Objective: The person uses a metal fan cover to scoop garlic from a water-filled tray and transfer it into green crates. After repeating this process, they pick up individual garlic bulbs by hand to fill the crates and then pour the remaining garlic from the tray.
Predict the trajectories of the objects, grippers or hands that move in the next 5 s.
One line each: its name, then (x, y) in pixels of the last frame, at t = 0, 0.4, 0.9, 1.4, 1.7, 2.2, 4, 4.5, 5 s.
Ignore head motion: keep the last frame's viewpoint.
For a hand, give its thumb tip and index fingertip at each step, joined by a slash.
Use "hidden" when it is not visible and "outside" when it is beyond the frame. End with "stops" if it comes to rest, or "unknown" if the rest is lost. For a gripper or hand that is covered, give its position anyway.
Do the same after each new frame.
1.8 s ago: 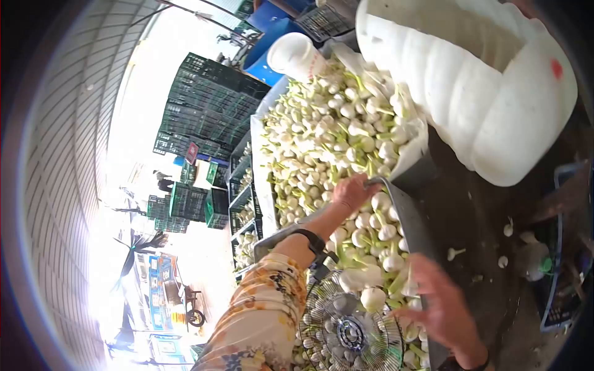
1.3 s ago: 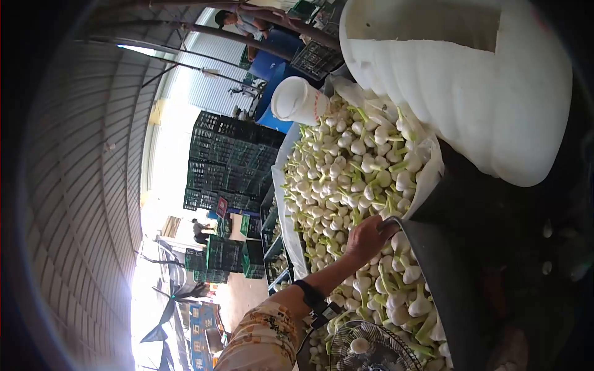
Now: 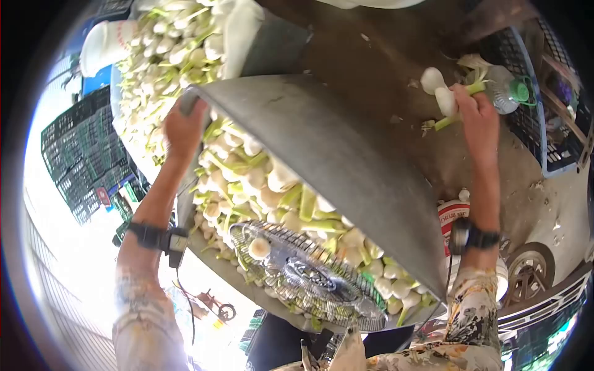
garlic bulb with green stem: (464, 195) (464, 204) (463, 218) (461, 240) hidden hidden hidden hidden hidden
left hand: (201, 102)/(191, 99) (192, 97)/(184, 97) (185, 99)/(178, 95) (203, 91)/(195, 88) (268, 211)/(251, 184) (220, 314)/(221, 313) unknown
right hand: (456, 96)/(455, 96) (463, 160)/(465, 158) (463, 199)/(466, 197) (460, 311)/(468, 293) outside unknown

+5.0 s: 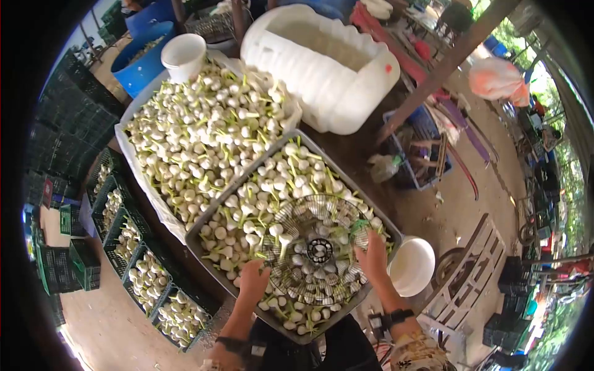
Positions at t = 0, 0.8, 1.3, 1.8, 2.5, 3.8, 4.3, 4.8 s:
round wire fan cover: (319, 250) (370, 237) hidden hidden (232, 247) (233, 274) (249, 263) (286, 259)
right hand: (359, 246)/(370, 233) (441, 253)/(439, 257) unknown

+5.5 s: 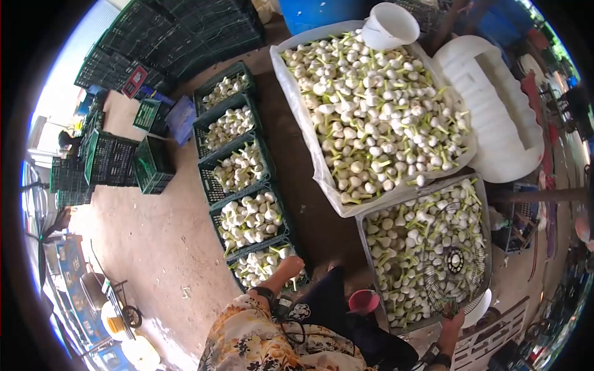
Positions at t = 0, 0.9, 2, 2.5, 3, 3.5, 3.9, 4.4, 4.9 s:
round wire fan cover: (455, 261) (441, 232) stops
garlic bulb with loose skin: hidden hidden (379, 160) (376, 160) (356, 150) (352, 148) (344, 153) (345, 164) hidden
left hand: (301, 267)/(298, 268) (263, 223)/(258, 225) unknown
right hand: (463, 308)/(459, 305) (372, 249)/(371, 251) unknown

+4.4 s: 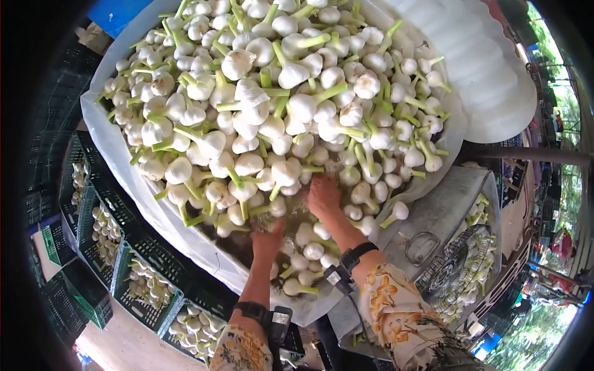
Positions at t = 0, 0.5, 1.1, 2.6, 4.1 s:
large white garlic bulb: hidden hidden (279, 243) (249, 292) (252, 248)
left hand: (281, 233)/(265, 224) (265, 229)/(253, 211) (248, 229)/(293, 236) (233, 265)/(265, 294) (249, 247)/(250, 232)
right hand: (304, 198)/(314, 183) (353, 190)/(359, 189) (286, 271)/(294, 232) (275, 301)/(268, 292) (474, 233)/(492, 214)

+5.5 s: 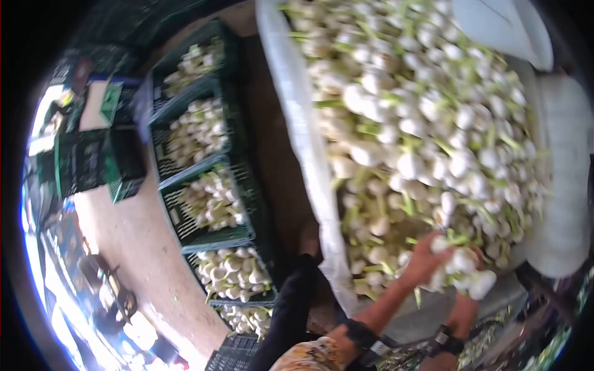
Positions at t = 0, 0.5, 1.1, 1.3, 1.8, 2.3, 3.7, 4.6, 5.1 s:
handful of garlic bulbs: (459, 264) (214, 244) hidden hidden hidden hidden hidden hidden hidden
handful of garlic bulbs: hidden hidden hidden (421, 235) (430, 240) (260, 269) hidden hidden hidden
left hand: (449, 250)/(443, 236) (176, 232)/(199, 220) (392, 223)/(379, 209) (406, 217)/(395, 216) (434, 238)/(427, 227) (249, 268)/(252, 232) (430, 230)/(422, 227) (298, 232)/(311, 226) (397, 221)/(379, 217)
right hand: (469, 261)/(467, 246) (215, 227)/(225, 211) (458, 251)/(451, 254) (447, 232)/(432, 231) (453, 233)/(437, 227) (289, 250)/(285, 230) (455, 264)/(450, 253) (444, 256)/(441, 251) (442, 232)/(427, 231)

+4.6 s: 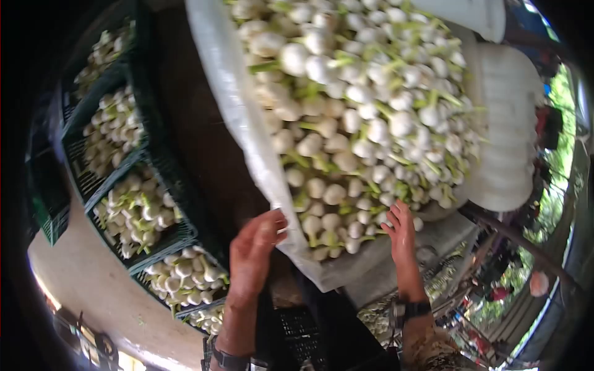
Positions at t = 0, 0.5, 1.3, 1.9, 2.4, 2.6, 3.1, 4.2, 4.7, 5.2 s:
handful of garlic bulbs: hidden (349, 199) (399, 225) (143, 209) (143, 209) (143, 209) (143, 209) hidden hidden hidden
handful of garlic bulbs: hidden hidden hidden hidden (360, 196) (362, 197) (398, 219) (130, 215) (138, 211) hidden
left hand: (259, 219)/(266, 207) (343, 181)/(320, 180) (382, 220)/(380, 203) (148, 232)/(145, 223) (344, 200)/(322, 180) (352, 188)/(330, 180) (386, 199)/(372, 187) (140, 222)/(126, 208) (165, 253)/(159, 239) (332, 220)/(329, 204)
right hand: (402, 208)/(394, 203) (386, 185)/(369, 185) (423, 207)/(403, 195) (178, 224)/(183, 204) (395, 191)/(382, 192) (381, 184)/(363, 185) (401, 203)/(394, 199) (134, 215)/(123, 196) (255, 278)/(251, 260) (401, 312)/(395, 315)

